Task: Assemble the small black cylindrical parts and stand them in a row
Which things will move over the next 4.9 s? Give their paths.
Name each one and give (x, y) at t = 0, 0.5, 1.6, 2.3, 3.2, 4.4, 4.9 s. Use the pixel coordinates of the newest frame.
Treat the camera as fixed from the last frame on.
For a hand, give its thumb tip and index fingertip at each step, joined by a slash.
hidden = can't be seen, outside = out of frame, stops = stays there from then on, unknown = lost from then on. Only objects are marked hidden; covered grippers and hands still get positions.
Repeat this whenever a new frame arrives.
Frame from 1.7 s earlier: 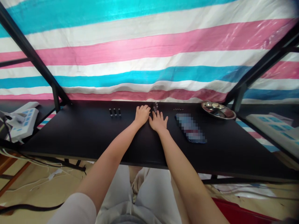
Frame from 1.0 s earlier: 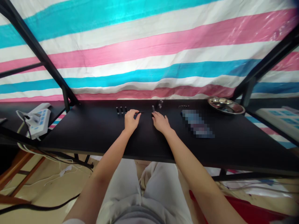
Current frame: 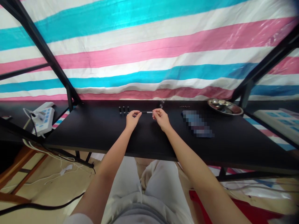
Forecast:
small black cylindrical part: (141, 112) (144, 113) (143, 113) (134, 109) stops
left hand: (141, 113)/(140, 113) (145, 114)/(143, 114) (147, 115)/(146, 115) (137, 112)/(135, 113) (134, 112)/(133, 112) (156, 111)/(161, 101) (155, 108)/(155, 108)
right hand: (153, 111)/(153, 112) (151, 113)/(151, 113) (148, 115)/(148, 115) (148, 115)/(149, 115) (149, 115)/(150, 115) (159, 114)/(161, 110) (157, 113)/(160, 109)

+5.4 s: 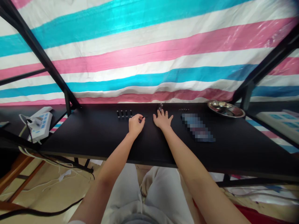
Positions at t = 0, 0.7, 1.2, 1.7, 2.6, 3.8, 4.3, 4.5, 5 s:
small black cylindrical part: (142, 118) (140, 117) (141, 116) (142, 116) (145, 116) (142, 116) (135, 113) stops
small translucent gray tube: hidden (152, 111) (151, 115) (151, 115) (150, 115) (146, 117) hidden hidden hidden
left hand: (144, 118)/(143, 117) (143, 118)/(142, 118) (142, 117)/(141, 118) (141, 117)/(140, 117) (145, 117)/(143, 116) (145, 118)/(144, 120) (136, 117)/(136, 117) stops

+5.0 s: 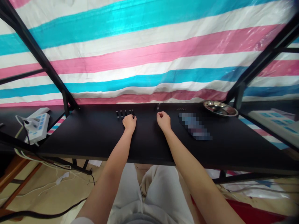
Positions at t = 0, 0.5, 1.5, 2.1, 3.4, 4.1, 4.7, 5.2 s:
small black cylindrical part: hidden (159, 109) (145, 118) (139, 117) (142, 117) (143, 116) (137, 112) (138, 112)
small translucent gray tube: (158, 109) (158, 108) (148, 118) (148, 119) (146, 117) hidden hidden hidden
left hand: (135, 117)/(134, 117) (136, 117)/(135, 118) (144, 119)/(144, 112) (142, 116)/(142, 115) (146, 118)/(145, 117) (148, 117)/(146, 120) (140, 114)/(138, 115) (139, 116)/(137, 116)
right hand: (158, 114)/(157, 115) (159, 112)/(160, 110) (147, 119)/(149, 120) (147, 120)/(146, 121) (147, 120)/(146, 117) stops

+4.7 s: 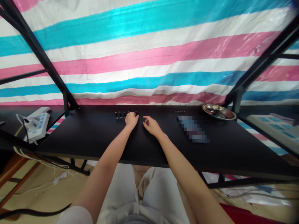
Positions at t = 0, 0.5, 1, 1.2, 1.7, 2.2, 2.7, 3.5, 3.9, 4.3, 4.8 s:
small black cylindrical part: (136, 113) (137, 113) (137, 114) (137, 114) (137, 114) (137, 114) (139, 115) (142, 118) stops
left hand: (138, 116)/(136, 116) (138, 118)/(136, 117) (139, 125)/(137, 127) (139, 126)/(138, 128) (139, 126)/(137, 129) (139, 125)/(138, 124) (140, 116)/(137, 107) (141, 120)/(142, 118) (141, 122)/(141, 121) (139, 120)/(140, 123) (138, 118)/(138, 125)
right hand: (144, 123)/(143, 118) (144, 123)/(143, 119) (145, 123)/(144, 122) (146, 124)/(144, 124) (146, 125)/(145, 125) (146, 125)/(145, 125) (146, 125)/(145, 125) (146, 118)/(145, 118) (147, 118)/(146, 118) stops

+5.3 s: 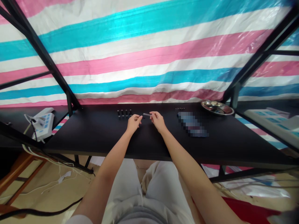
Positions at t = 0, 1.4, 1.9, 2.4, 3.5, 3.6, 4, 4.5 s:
small translucent gray tube: (147, 114) (143, 117) (151, 111) (155, 105) (156, 106) stops
left hand: (142, 116)/(141, 119) (141, 117)/(142, 119) (138, 117)/(140, 116) (143, 119)/(144, 121) (142, 119)/(143, 123) (141, 119)/(142, 122) (130, 113)/(133, 115) (128, 113)/(130, 115)
right hand: (152, 113)/(150, 114) (142, 123)/(142, 122) (148, 112)/(150, 114) (153, 108)/(154, 108) (155, 110)/(157, 107) (156, 109)/(158, 107) (138, 116)/(139, 115) (137, 115)/(137, 115)

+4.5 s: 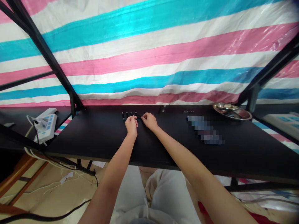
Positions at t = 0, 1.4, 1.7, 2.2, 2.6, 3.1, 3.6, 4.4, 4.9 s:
small black cylindrical part: (139, 118) (149, 120) (149, 120) (148, 120) (145, 117) (146, 120) hidden hidden hidden
small translucent gray tube: hidden (153, 120) (153, 119) (152, 120) (154, 116) (151, 119) (151, 120) (153, 122) (164, 112)
left hand: (133, 116)/(136, 118) (148, 120)/(148, 122) (147, 118)/(147, 125) (145, 116)/(147, 123) (142, 115)/(142, 121) (151, 120)/(148, 121) (150, 121)/(149, 121) (151, 124)/(151, 123) (149, 124)/(149, 124)
right hand: (142, 117)/(143, 118) (154, 119)/(155, 119) (154, 119)/(155, 119) (153, 120)/(154, 119) (159, 117)/(160, 116) (154, 122)/(155, 122) (151, 125)/(152, 125) (150, 127)/(152, 128) (163, 114)/(164, 116)

